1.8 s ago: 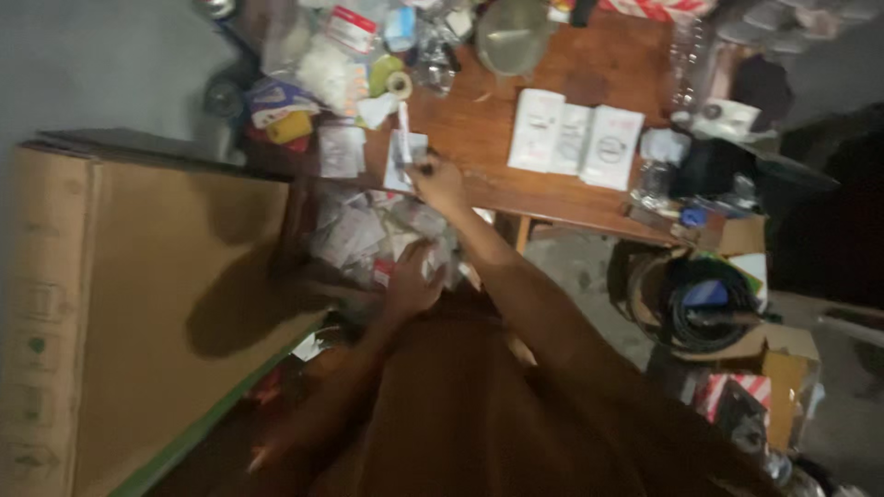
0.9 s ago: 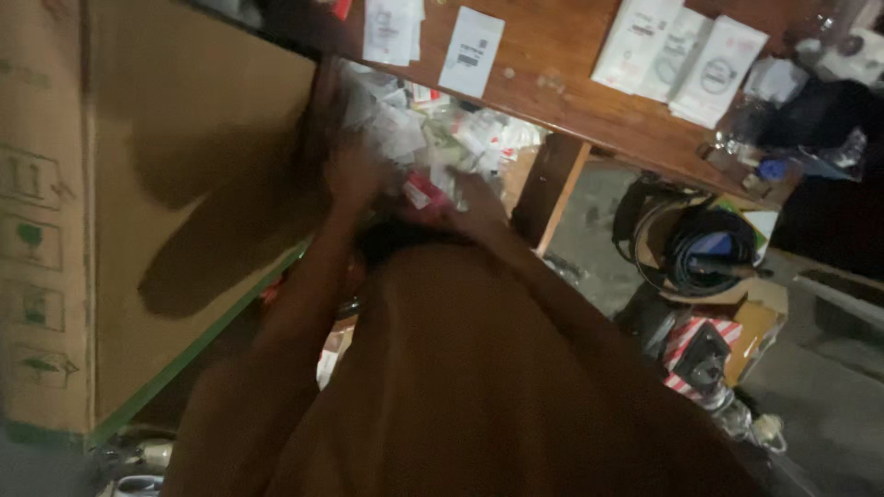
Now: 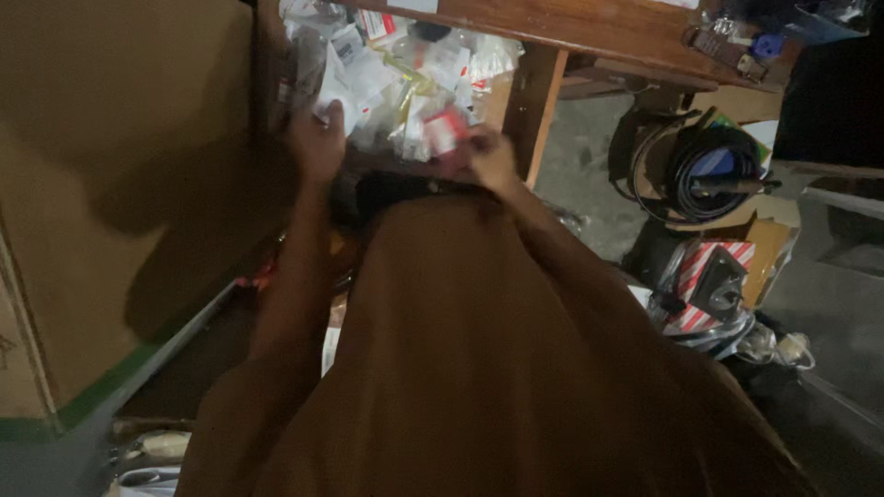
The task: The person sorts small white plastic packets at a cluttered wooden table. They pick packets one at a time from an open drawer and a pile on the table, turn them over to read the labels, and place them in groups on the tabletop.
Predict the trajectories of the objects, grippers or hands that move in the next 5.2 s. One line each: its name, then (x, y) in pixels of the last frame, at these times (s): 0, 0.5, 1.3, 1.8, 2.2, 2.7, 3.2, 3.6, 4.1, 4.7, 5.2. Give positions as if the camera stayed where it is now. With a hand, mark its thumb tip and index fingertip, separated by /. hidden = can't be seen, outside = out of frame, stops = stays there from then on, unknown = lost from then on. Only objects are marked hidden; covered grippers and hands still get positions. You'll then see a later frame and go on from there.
small red packet with white label: (445, 134) (511, 99) hidden hidden hidden hidden hidden hidden hidden hidden hidden
small white barcode packet: (341, 91) (334, 107) (416, 94) (433, 57) (437, 67) (451, 41) (450, 32) (445, 71) (461, 21) (466, 0) (431, 20)
small white barcode packet: hidden (470, 128) (496, 85) (521, 66) (534, 46) (541, 29) (540, 18) (529, 49) (512, 51) (504, 44) (483, 48)
left hand: (338, 102)/(330, 97) (323, 98)/(295, 72) (382, 85)/(393, 71) (421, 76)/(426, 51) (427, 64)/(426, 36) (441, 44)/(439, 22) (434, 51)/(448, 14) (455, 78)/(456, 54) (442, 11)/(468, 23) (469, 30)/(472, 15) (471, 38)/(488, 8)
right hand: (457, 138)/(458, 132) (495, 120)/(500, 104) (504, 118)/(498, 102) (510, 104)/(509, 86) (538, 83)/(526, 67) (536, 70)/(528, 55) (558, 54)/(526, 48) (569, 67)/(532, 46) (546, 62)/(528, 56) (530, 88)/(541, 54) (509, 92)/(503, 82)

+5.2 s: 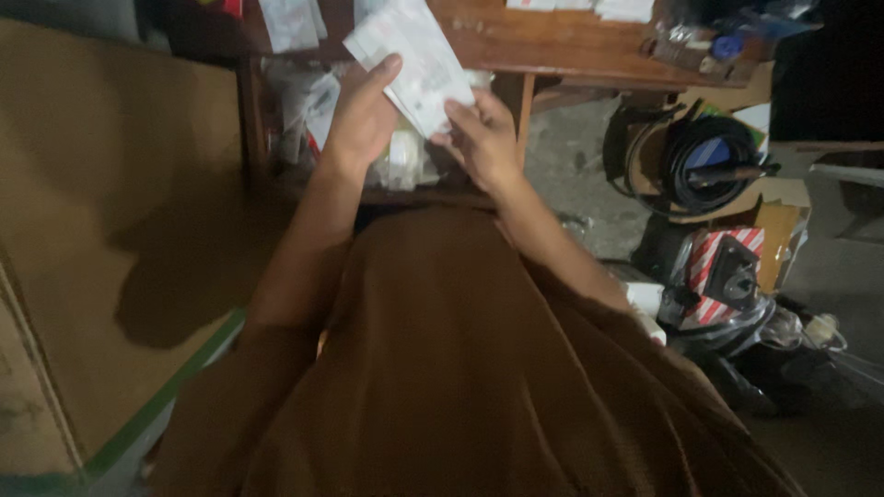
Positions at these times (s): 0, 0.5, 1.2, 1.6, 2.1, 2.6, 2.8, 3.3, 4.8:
small white barcode packet: (365, 47) hidden hidden hidden hidden hidden hidden (405, 89) (394, 107)
small white barcode packet: (413, 66) (245, 99) hidden hidden hidden hidden hidden hidden hidden
strip of white packets with red logos: hidden (328, 131) (340, 120) (381, 96) (395, 87) (404, 58) (401, 43) (456, 47) (453, 143)
left hand: (395, 59)/(412, 28) (284, 101)/(288, 90) (355, 126)/(364, 119) (371, 68)/(380, 58) outside outside outside (414, 51)/(439, 59) (427, 125)/(428, 118)
right hand: (450, 105)/(444, 95) (403, 162)/(422, 142) (426, 146)/(424, 121) (417, 125)/(407, 104) (463, 135)/(447, 116) (480, 132)/(476, 99) (481, 119)/(479, 100) (490, 79)/(476, 53) (483, 114)/(457, 110)

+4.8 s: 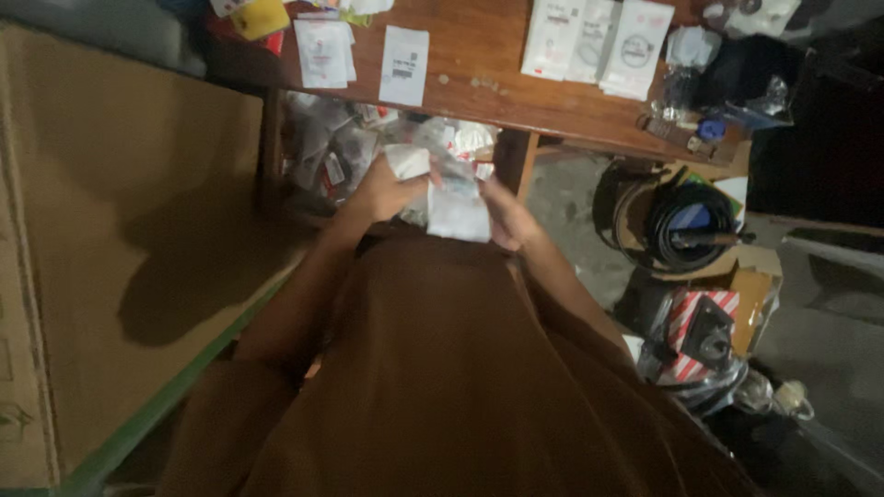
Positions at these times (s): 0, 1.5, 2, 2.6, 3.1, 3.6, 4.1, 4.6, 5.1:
small white barcode packet: (406, 163) (409, 149) (414, 141) (412, 140) (414, 144) (419, 164) (403, 191) (350, 178) (359, 163)
strip of white packets with red logos: (457, 202) (461, 158) (470, 153) (472, 154) (468, 165) (469, 164) (451, 178) (470, 23) (491, 18)
left hand: (435, 183)/(436, 177) (443, 156)/(439, 133) (450, 153)/(444, 125) (447, 151)/(442, 125) (454, 153)/(450, 134) (458, 184)/(449, 175) (426, 206)/(414, 213) (372, 182)/(373, 176) (379, 169)/(380, 163)
right hand: (488, 178)/(464, 169) (472, 169)/(471, 154) (493, 165)/(482, 154) (488, 166)/(485, 156) (505, 151)/(488, 153) (498, 144)/(494, 150) (463, 175)/(462, 162) outside (481, 41)/outside

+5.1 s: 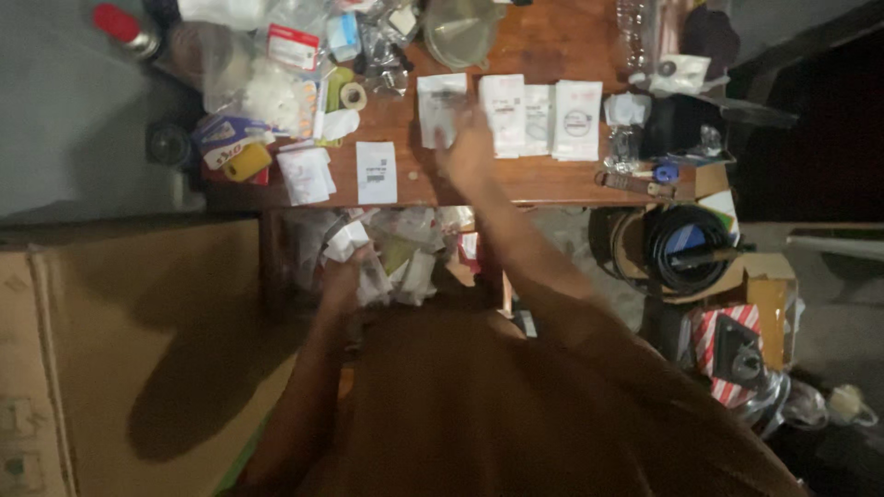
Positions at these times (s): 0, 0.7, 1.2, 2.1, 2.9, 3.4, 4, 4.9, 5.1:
small white barcode packet: (348, 246) (325, 235) (340, 245) (501, 177) (454, 255) (456, 239) (436, 264) (463, 190) (466, 189)
strip of white packets with red logos: (442, 110) (436, 127) stops
white packet with round grey part: hidden hidden hidden hidden (348, 231) (340, 219) (386, 210) (428, 196) (427, 214)
left hand: (366, 248)/(368, 242) (331, 228)/(331, 212) (323, 229)/(349, 210) (336, 189)/(335, 182) (340, 223)/(348, 216) (333, 205)/(345, 194) (375, 209)/(362, 185) (387, 213)/(390, 212) (384, 197)/(386, 196)
right hand: (436, 130)/(448, 95) (385, 221)/(376, 187) (416, 222)/(411, 202) (509, 213)/(508, 204) (464, 261)/(460, 249) (471, 235)/(462, 228) (446, 257)/(435, 249) (469, 203)/(468, 203) (462, 231)/(465, 220)

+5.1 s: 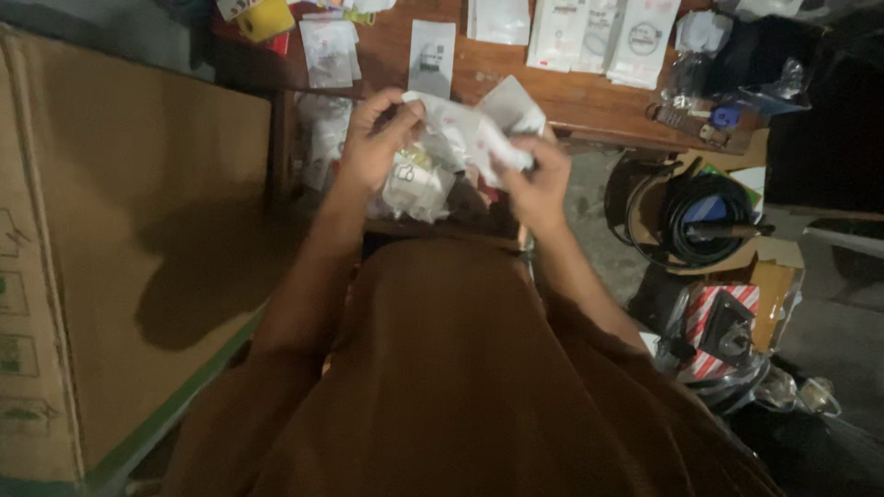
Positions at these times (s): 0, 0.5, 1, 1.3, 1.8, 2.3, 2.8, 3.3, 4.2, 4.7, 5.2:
small white barcode packet: (511, 110) (522, 141) (508, 142) (496, 144) (492, 146) (501, 181) (506, 202) (513, 226) (501, 208) (474, 197) (479, 197)
white packet with round grey part: (463, 134) (456, 137) (442, 132) (431, 138) (434, 137) (421, 166) hidden hidden hidden hidden hidden
clear plastic bag with yellow strip: (409, 171) (409, 171) (409, 171) (409, 171) (409, 171) (409, 171) (409, 171) (409, 171) (406, 185) (346, 192) (283, 148)
left hand: (418, 109)/(419, 108) (451, 109)/(448, 96) (437, 102)/(432, 82) (418, 123)/(413, 86) (418, 122)/(424, 98) (407, 151)/(398, 141) (462, 182)/(445, 173) (477, 207)/(485, 178) (413, 191)/(395, 147) (345, 150)/(332, 137) (273, 112)/(236, 108)
right hand: (498, 158)/(504, 146) (492, 180)/(483, 167) (483, 173)/(473, 161) (474, 176)/(462, 163) (466, 177)/(458, 164) (447, 185)/(446, 177) (512, 194)/(531, 174) (525, 217)/(522, 225) (510, 183)/(508, 192) (483, 189)/(488, 190) (489, 173)/(501, 165)

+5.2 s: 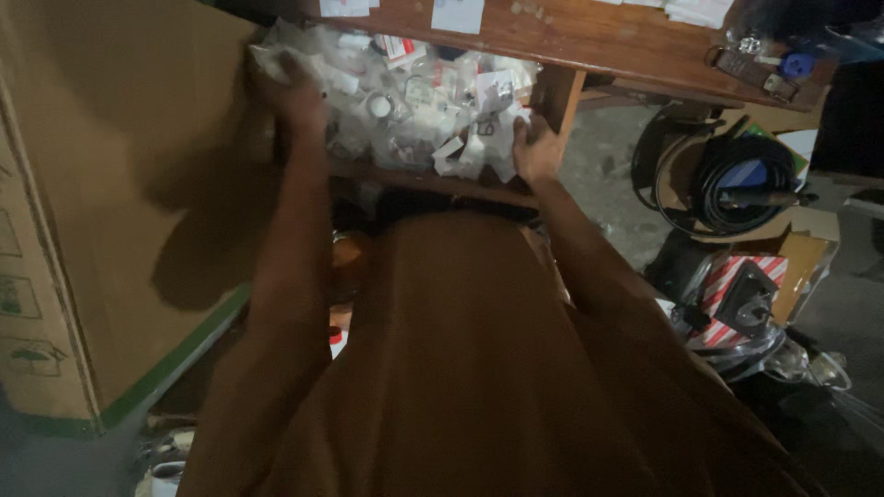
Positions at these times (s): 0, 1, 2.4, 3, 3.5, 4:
small white barcode packet: (503, 142) (462, 113) (518, 93) (510, 87) (439, 70) (506, 7)
clear plastic bag with yellow strip: (290, 62) (426, 89) hidden hidden hidden hidden
left hand: (280, 33)/(239, 28) (409, 84)/(428, 84) (484, 110)/(486, 106) (477, 102)/(478, 98) (429, 69)/(433, 57) outside
right hand: (516, 115)/(530, 106) (466, 127)/(475, 95) (533, 58)/(548, 29) (522, 51)/(537, 20) (494, 113)/(499, 98) (489, 158)/(500, 128)

